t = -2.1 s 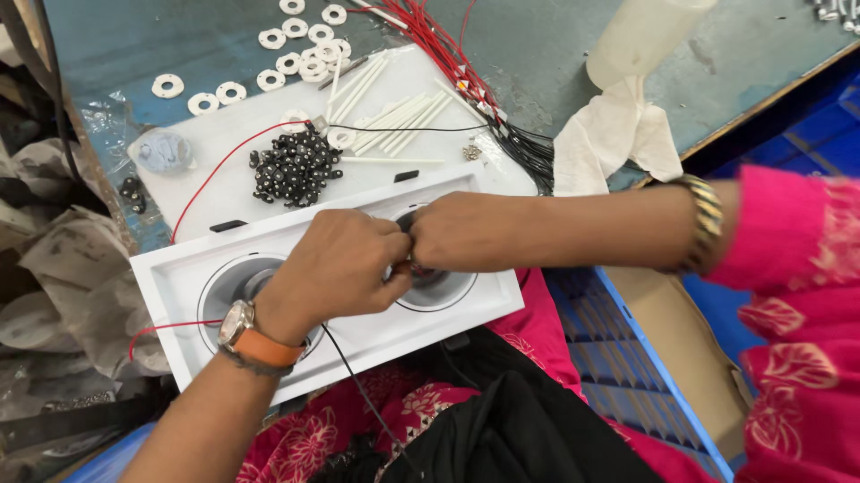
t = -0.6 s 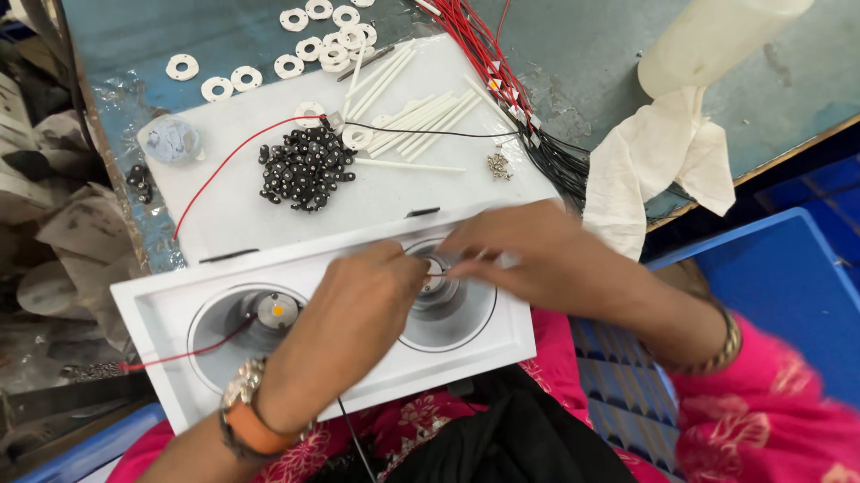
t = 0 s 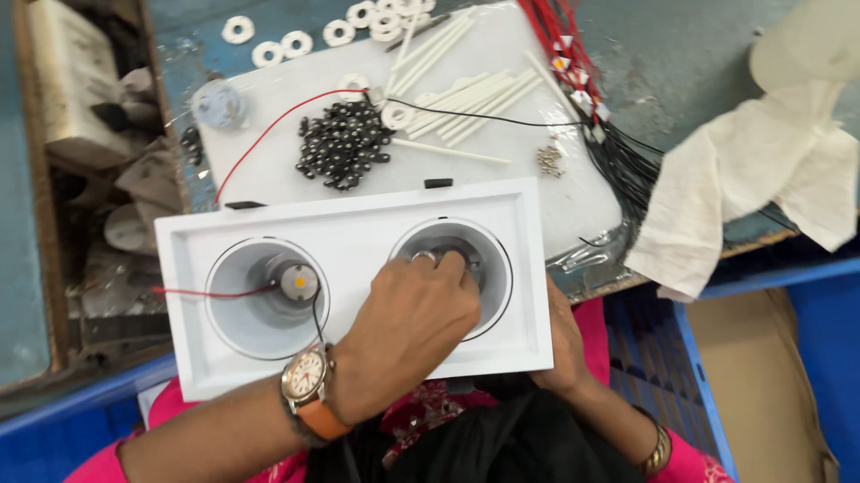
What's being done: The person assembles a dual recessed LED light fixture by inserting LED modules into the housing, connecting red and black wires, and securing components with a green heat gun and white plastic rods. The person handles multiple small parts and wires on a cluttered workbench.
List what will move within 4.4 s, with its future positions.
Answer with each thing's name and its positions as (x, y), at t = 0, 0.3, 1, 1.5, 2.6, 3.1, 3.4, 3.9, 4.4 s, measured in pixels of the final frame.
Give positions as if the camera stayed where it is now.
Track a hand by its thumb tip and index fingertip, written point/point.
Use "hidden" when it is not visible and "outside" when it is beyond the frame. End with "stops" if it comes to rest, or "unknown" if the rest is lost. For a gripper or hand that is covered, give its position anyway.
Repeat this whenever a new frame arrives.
white dual recessed light fixture: (356, 288) (373, 290) (358, 314) (343, 311) (355, 301) (367, 295) (346, 294) (355, 315) (356, 305)
LED module with red and black wires: hidden hidden hidden (463, 311) (417, 287) hidden hidden hidden hidden
left hand: (442, 301)/(442, 297) (450, 297)/(444, 303) (492, 322)/(487, 309) (474, 317)/(475, 309) (429, 286)/(410, 285) (427, 276)/(421, 271) (416, 262)/(409, 254) (444, 284)/(424, 283) (447, 301)/(443, 303)
right hand: (527, 316)/(522, 274) (539, 324)/(539, 281) (527, 317)/(527, 291) (513, 308)/(509, 303) (495, 346)/(499, 306) (506, 367)/(504, 335) (508, 376)/(502, 348) (487, 364)/(482, 347) (466, 358)/(463, 347)

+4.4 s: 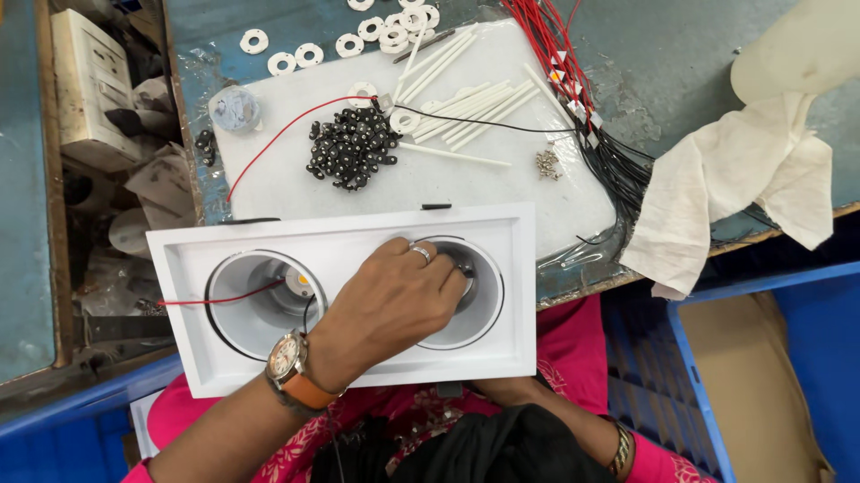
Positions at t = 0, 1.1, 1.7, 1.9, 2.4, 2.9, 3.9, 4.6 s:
white dual recessed light fixture: (352, 298) (352, 286) (354, 287) (353, 287) (354, 286) (354, 283) (340, 295) (312, 304)
left hand: (440, 289)/(436, 291) (446, 279)/(442, 280) (452, 281)/(447, 282) (451, 280)/(446, 278) (452, 279)/(446, 281) (452, 278)/(445, 285) (435, 290)/(434, 291) (336, 248)/(330, 181)
right hand: (460, 354)/(457, 342) (454, 335)/(454, 325) (453, 334)/(454, 321) (453, 336)/(452, 322) (455, 334)/(452, 322) (446, 328)/(449, 308) (498, 308)/(494, 288) (472, 242)/(461, 231)

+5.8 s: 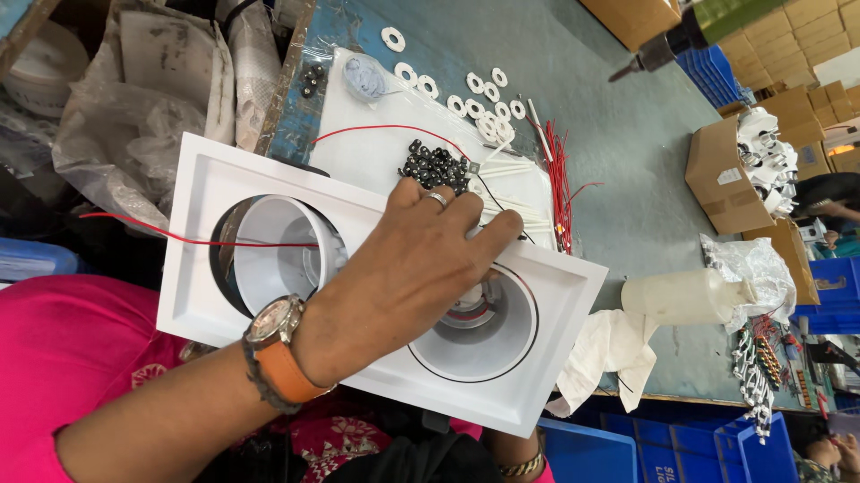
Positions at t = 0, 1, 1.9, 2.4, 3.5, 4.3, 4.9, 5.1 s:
white dual recessed light fixture: (374, 288) (388, 263) (385, 252) (374, 271) (384, 252) (390, 268) stops
LED module with red and black wires: (468, 298) (457, 301) hidden hidden (435, 290) (446, 292) stops
left hand: (473, 251)/(506, 216) (500, 274)/(516, 231) (470, 345)/(453, 320) (471, 458)/(405, 336) (440, 411)/(435, 321) (435, 415)/(434, 330) stops
right hand: (525, 347)/(510, 326) (626, 425)/(603, 403) (471, 332)/(462, 322) (463, 345)/(462, 334) (435, 377)/(422, 389) (482, 374)/(477, 364) (454, 387)/(448, 363) (445, 385)/(439, 366)

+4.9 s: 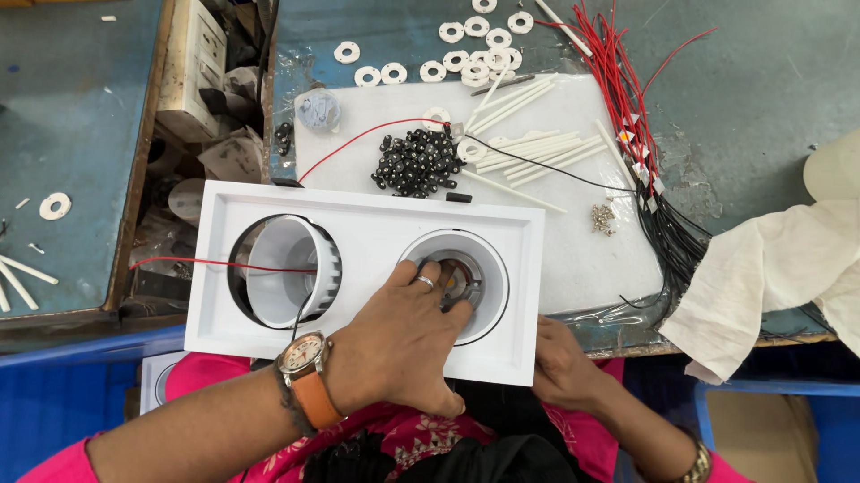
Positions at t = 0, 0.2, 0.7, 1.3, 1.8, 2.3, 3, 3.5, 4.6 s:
white dual recessed light fixture: (365, 280) (367, 280) (367, 289) (363, 309) (373, 279) (379, 278) (367, 275) (370, 291) (376, 225)
left hand: (447, 406)/(439, 324) (446, 403)/(440, 322) (449, 410)/(441, 324) (463, 429)/(449, 320) (465, 431)/(442, 317) (471, 410)/(450, 318) (455, 407)/(446, 310) (459, 406)/(447, 321) (492, 300)/(452, 284)
right hand: (513, 363)/(494, 340) (507, 362)/(492, 344) (520, 369)/(494, 355) (506, 379)/(488, 364) (500, 383)/(482, 359) (515, 381)/(489, 355) (484, 405)/(465, 383) (481, 390)/(467, 365) (484, 360)/(477, 376)

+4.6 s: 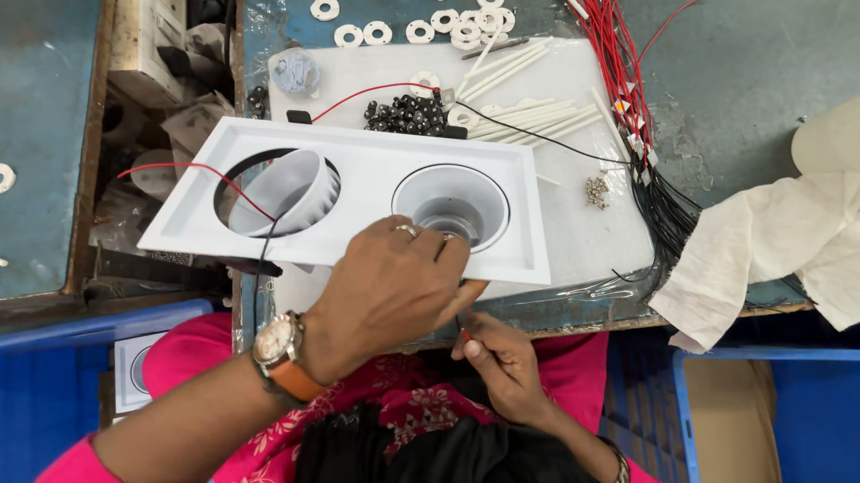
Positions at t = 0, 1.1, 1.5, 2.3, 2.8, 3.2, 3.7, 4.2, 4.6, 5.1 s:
white dual recessed light fixture: (356, 201) (366, 258) (353, 252) (431, 259) (349, 292) (311, 303) (305, 295) (344, 271) (342, 270) (330, 279)
LED module with red and black wires: hidden (463, 272) (438, 273) (438, 273) hidden hidden hidden hidden hidden hidden
LED module with red and black wires: hidden (335, 272) (335, 272) (335, 272) (335, 272) (335, 272) (354, 280) (346, 280) (348, 278) (353, 279)
left hand: (481, 282)/(439, 265) (452, 333)/(446, 322) (448, 329)/(442, 316) (285, 290)/(288, 231) (303, 334)/(280, 262) (281, 337)/(255, 267) (292, 335)/(297, 294) (375, 411)/(336, 307) (373, 421)/(322, 334) (365, 414)/(328, 307)
right hand: (471, 342)/(463, 358) (479, 391)/(468, 381) (632, 319)/(627, 273) (589, 256)/(578, 223) (499, 257)/(474, 237) (395, 389)/(372, 343) (440, 262)/(428, 250) (351, 318)/(330, 314) (382, 219)/(368, 207) (359, 285)/(340, 281)

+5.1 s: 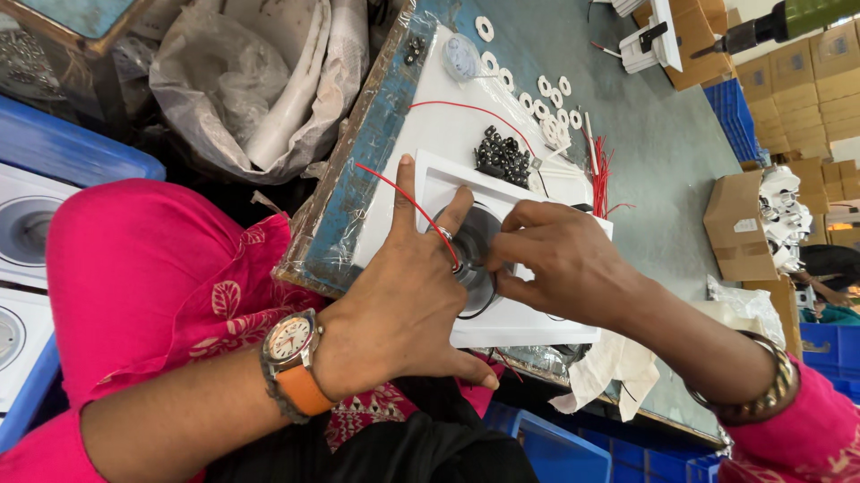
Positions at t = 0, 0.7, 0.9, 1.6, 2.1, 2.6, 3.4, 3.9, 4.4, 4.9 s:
white dual recessed light fixture: (500, 260) (501, 260) (501, 259) (511, 264) (517, 265) (513, 298) (466, 320) (478, 320) (478, 337) (514, 286)
LED module with red and black wires: (457, 262) (461, 265) (460, 266) (458, 258) (486, 257) (474, 269) (402, 275) (426, 277) (456, 276) (458, 247)
left hand: (487, 386)/(444, 275) (485, 391)/(420, 304) (485, 390)/(417, 301) (449, 289)/(453, 295) (446, 288)/(438, 300) (444, 288)/(443, 298) (413, 293)/(404, 301) (433, 293)/(431, 285) (330, 247)/(313, 141) (502, 201)/(434, 195)
right hand: (500, 276)/(499, 266) (490, 265)/(483, 261) (488, 265)/(477, 259) (491, 275)/(477, 267) (569, 242)/(590, 205) (580, 300)/(622, 268) (572, 235)/(547, 234) (542, 251)/(525, 253) (531, 254)/(519, 257) (532, 294)/(514, 284)

